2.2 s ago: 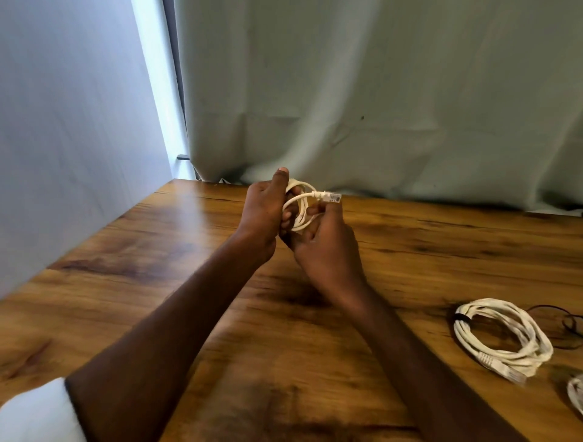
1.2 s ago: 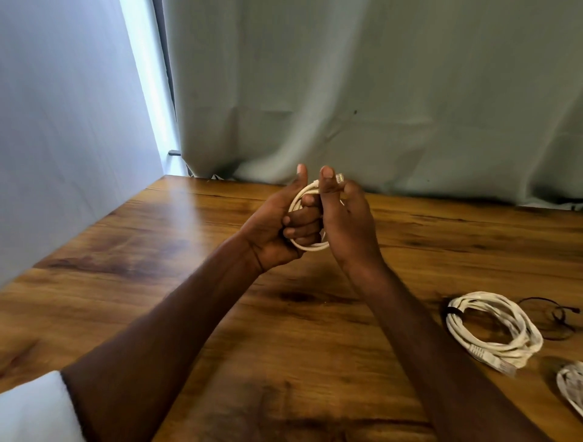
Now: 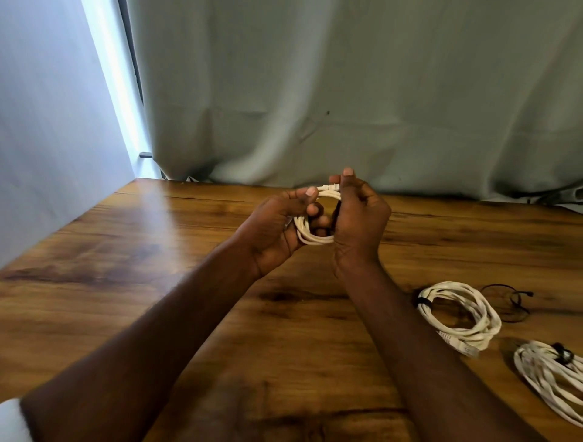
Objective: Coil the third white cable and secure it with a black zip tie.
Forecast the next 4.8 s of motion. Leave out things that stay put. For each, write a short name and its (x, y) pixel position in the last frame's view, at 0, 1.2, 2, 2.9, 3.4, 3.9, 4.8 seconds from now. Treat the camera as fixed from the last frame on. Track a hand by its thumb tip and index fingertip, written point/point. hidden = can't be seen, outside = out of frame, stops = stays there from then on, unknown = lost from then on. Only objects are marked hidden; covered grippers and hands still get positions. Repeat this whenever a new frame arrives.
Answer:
small white coiled Ethernet cable: (319, 215) (313, 211) (434, 239) (310, 224) (247, 212) (244, 229) (269, 233)
black zip tie: (508, 301) (508, 301) hidden (369, 193) (271, 191) (267, 207) (314, 206)
left hand: (317, 193)/(330, 195) (309, 177)/(326, 194) (430, 205)/(425, 204) (308, 185)/(319, 181) (264, 188)/(263, 199) (253, 197)/(257, 209) (265, 198)/(270, 206)
right hand: (346, 172)/(330, 182) (333, 177)/(327, 180) (480, 190)/(453, 212) (378, 178)/(377, 179) (299, 193)/(296, 198) (309, 196)/(315, 177) (313, 178)/(305, 181)

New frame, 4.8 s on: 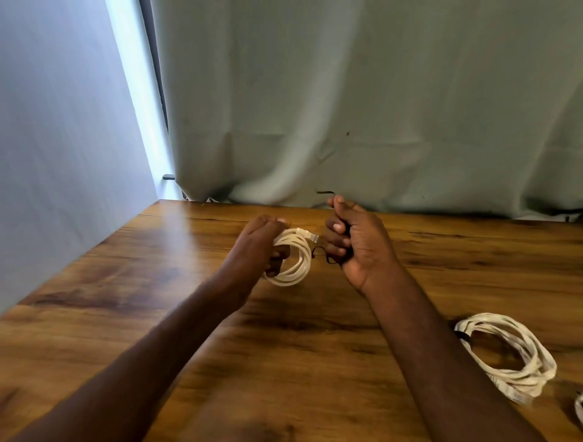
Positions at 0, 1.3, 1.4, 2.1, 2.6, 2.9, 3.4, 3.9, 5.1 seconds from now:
small white coiled Ethernet cable: (290, 257) (287, 232) (291, 236) (289, 228) (240, 223) (221, 225) (267, 259) (271, 270) (272, 272)
black zip tie: (337, 231) (306, 255) (303, 257) (277, 250) (250, 223) (242, 218) (274, 214) (284, 250) (286, 240)
left hand: (285, 221)/(290, 229) (272, 211)/(280, 224) (278, 213)/(285, 230) (274, 207)/(290, 211) (219, 200)/(236, 203) (199, 200)/(216, 203) (272, 220)/(283, 217) (287, 221)/(286, 238) (290, 226)/(292, 239)
right hand: (334, 201)/(326, 204) (281, 238)/(275, 243) (282, 243)/(279, 247) (281, 233)/(276, 237) (269, 224)/(261, 220) (263, 216)/(259, 214) (293, 192)/(290, 194) (294, 210)/(292, 216) (302, 216)/(301, 218)

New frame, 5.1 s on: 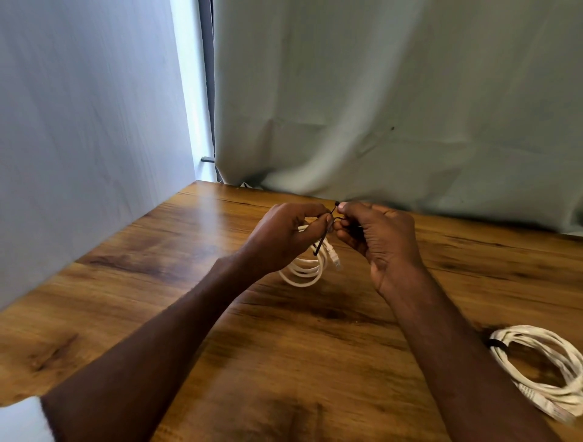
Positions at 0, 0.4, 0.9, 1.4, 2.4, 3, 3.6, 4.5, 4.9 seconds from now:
small white coiled Ethernet cable: (306, 259) (305, 259) (303, 259) (311, 258) (310, 251) (315, 256) (325, 248) (317, 246) (328, 240)
black zip tie: (324, 230) (323, 231) (321, 237) (320, 234) (339, 213) (331, 224) (341, 217) (328, 222) (336, 214)
left hand: (328, 216)/(329, 229) (328, 217)/(329, 231) (323, 216)/(321, 229) (327, 212)/(326, 219) (322, 210)/(321, 220) (326, 214)/(319, 217) (329, 237)/(329, 216) (331, 232)/(323, 217) (317, 209)/(328, 216)
right hand: (341, 208)/(340, 210) (342, 208)/(339, 211) (330, 215)/(326, 220) (336, 210)/(334, 206) (386, 187)/(381, 180) (324, 229)/(330, 229) (333, 224)/(340, 229) (334, 219)/(337, 220) (339, 213)/(341, 220)

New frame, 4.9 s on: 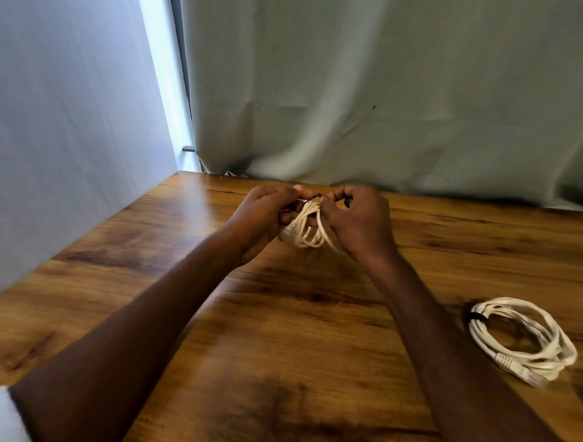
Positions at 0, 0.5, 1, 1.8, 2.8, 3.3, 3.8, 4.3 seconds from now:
small white coiled Ethernet cable: (312, 224) (307, 224) (308, 224) (307, 222) (308, 223) (301, 213) (299, 213) (311, 202)
black zip tie: (318, 197) (317, 196) (316, 195) (318, 195) (325, 194) (297, 189) (297, 190) (324, 178)
left hand: (299, 193)/(310, 200) (300, 209)/(304, 199) (309, 209)/(309, 200) (311, 202)/(311, 197) (297, 209)/(306, 192) (296, 195)/(302, 177) (289, 176)/(291, 184) (310, 219)/(312, 178)
right hand: (321, 196)/(324, 203) (326, 197)/(326, 200) (321, 195)/(321, 197) (319, 194)/(320, 196) (388, 152)/(381, 147) (304, 191)/(316, 177) (310, 192)/(304, 195) (329, 185)/(332, 163)

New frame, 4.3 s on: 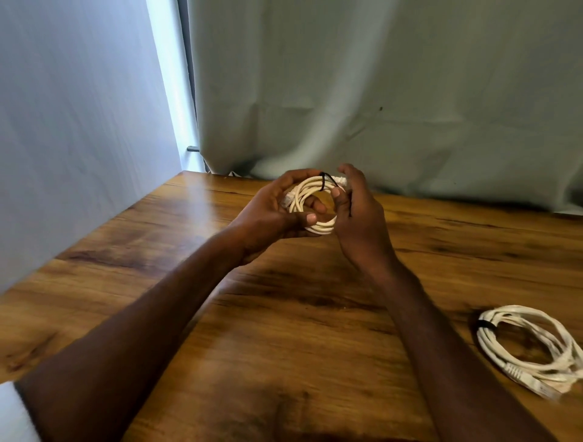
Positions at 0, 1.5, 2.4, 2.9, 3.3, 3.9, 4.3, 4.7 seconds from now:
small white coiled Ethernet cable: (316, 204) (317, 200) (300, 197) (289, 207) (311, 219) (350, 245) (332, 229) (312, 206)
black zip tie: (329, 180) (321, 176) (297, 194) (291, 192) (320, 196) (358, 212) (345, 194) (306, 202)
left hand: (315, 222)/(317, 180) (306, 196)/(311, 195) (291, 178)/(294, 184) (291, 192)/(292, 177) (312, 204)/(313, 199) (353, 228)/(344, 226) (329, 213)/(332, 206) (306, 187)/(307, 203)
right hand: (335, 187)/(338, 166) (341, 187)/(334, 168) (311, 208)/(310, 211) (306, 201)/(307, 204) (340, 181)/(330, 187) (351, 177)/(349, 193) (365, 156)/(366, 170) (308, 216)/(313, 230)

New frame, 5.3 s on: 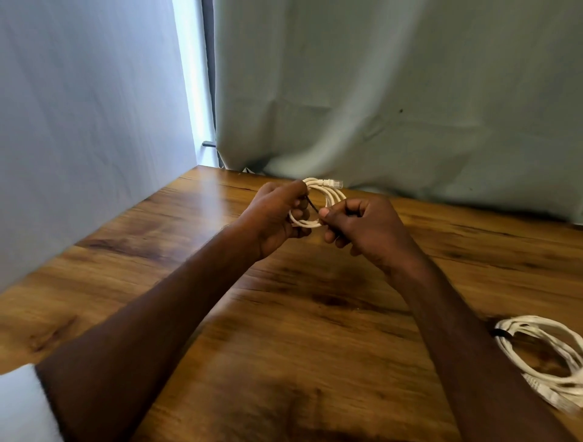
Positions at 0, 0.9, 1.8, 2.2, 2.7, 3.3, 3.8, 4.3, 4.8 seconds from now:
small white coiled Ethernet cable: (316, 202) (316, 203) (359, 246) (364, 230) (343, 216) (324, 210) (323, 217) (346, 250) (373, 273)
black zip tie: (311, 202) (315, 198) (368, 217) (362, 202) (332, 199) (325, 202) (326, 197) (358, 221) (380, 245)
left hand: (307, 192)/(306, 198) (307, 188)/(313, 179) (355, 225)/(360, 207) (361, 206)/(367, 191) (330, 196)/(336, 188) (319, 192)/(325, 183) (315, 206)/(325, 190) (348, 236)/(362, 205) (368, 251)/(386, 229)
right hand: (325, 207)/(324, 220) (326, 213)/(330, 222) (371, 183)/(370, 193) (368, 215)/(362, 220) (384, 179)/(376, 184) (322, 209)/(324, 206) (342, 191)/(337, 205) (367, 182)/(367, 200) (380, 174)/(375, 194)

